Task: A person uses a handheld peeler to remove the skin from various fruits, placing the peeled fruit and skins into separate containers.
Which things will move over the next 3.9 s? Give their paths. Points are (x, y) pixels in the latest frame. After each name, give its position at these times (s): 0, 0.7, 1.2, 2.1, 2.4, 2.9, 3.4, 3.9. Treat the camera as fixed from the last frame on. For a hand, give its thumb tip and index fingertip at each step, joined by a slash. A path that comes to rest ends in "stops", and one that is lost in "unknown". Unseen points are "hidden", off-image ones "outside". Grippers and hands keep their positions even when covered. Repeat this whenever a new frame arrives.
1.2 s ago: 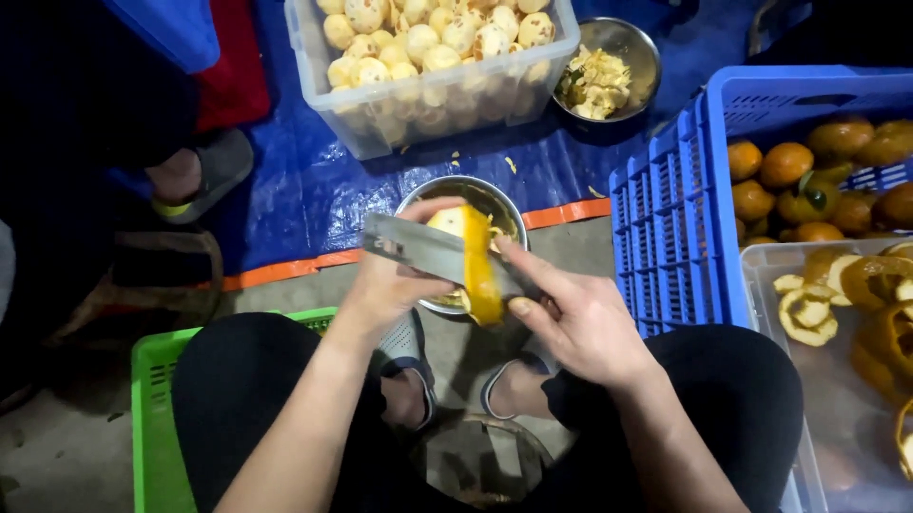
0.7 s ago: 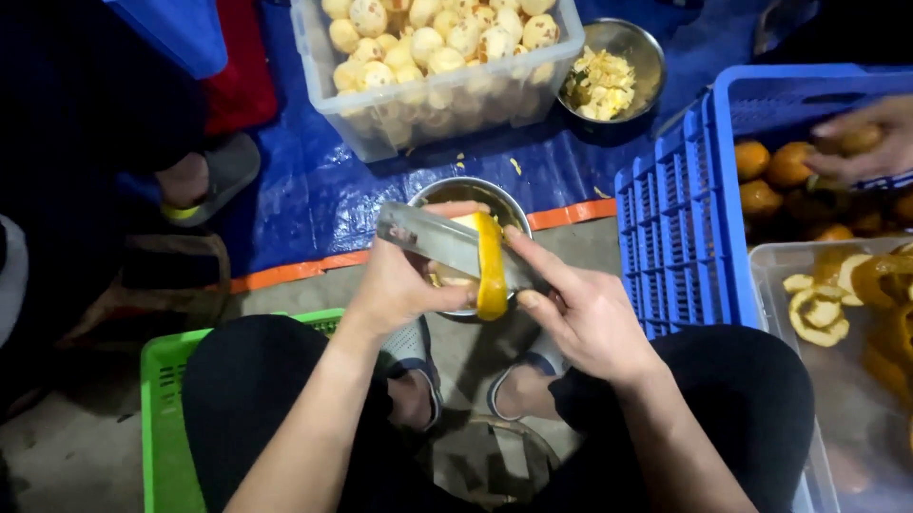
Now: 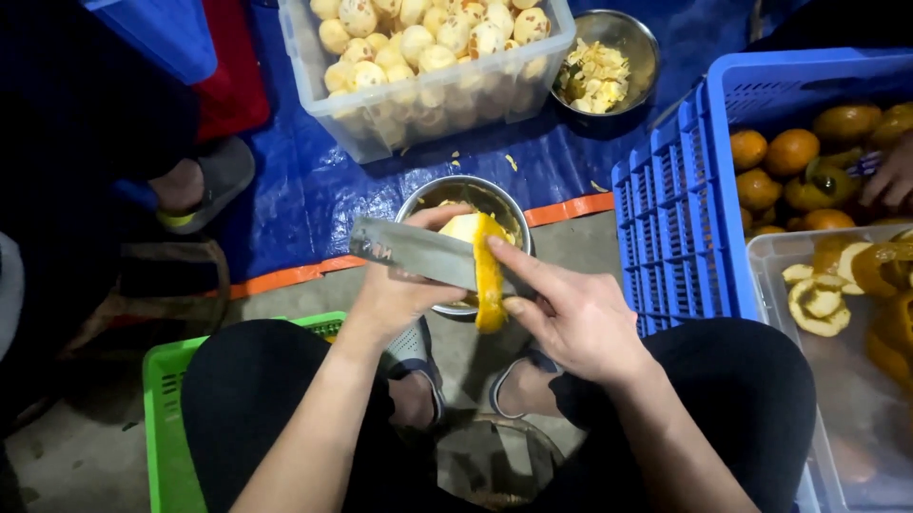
steel knife with wide blade: (445, 261) (476, 237) (454, 248) (475, 228) (461, 229) (479, 258) (463, 227) (457, 213)
partly peeled orange: (464, 242) (457, 251) (469, 240) (460, 246) (458, 248) (443, 231) (448, 241) (460, 241)
left hand: (478, 289)/(463, 201) (488, 286)/(460, 203) (486, 284)/(466, 205) (487, 278)/(451, 212) (487, 284)/(468, 202) (452, 274)/(443, 196) (481, 283)/(456, 206) (471, 266)/(463, 204)
right hand: (508, 297)/(491, 237) (532, 288)/(521, 214) (516, 294)/(497, 237) (532, 284)/(509, 223) (521, 280)/(495, 222) (526, 296)/(509, 230) (528, 290)/(504, 226) (515, 277)/(496, 220)

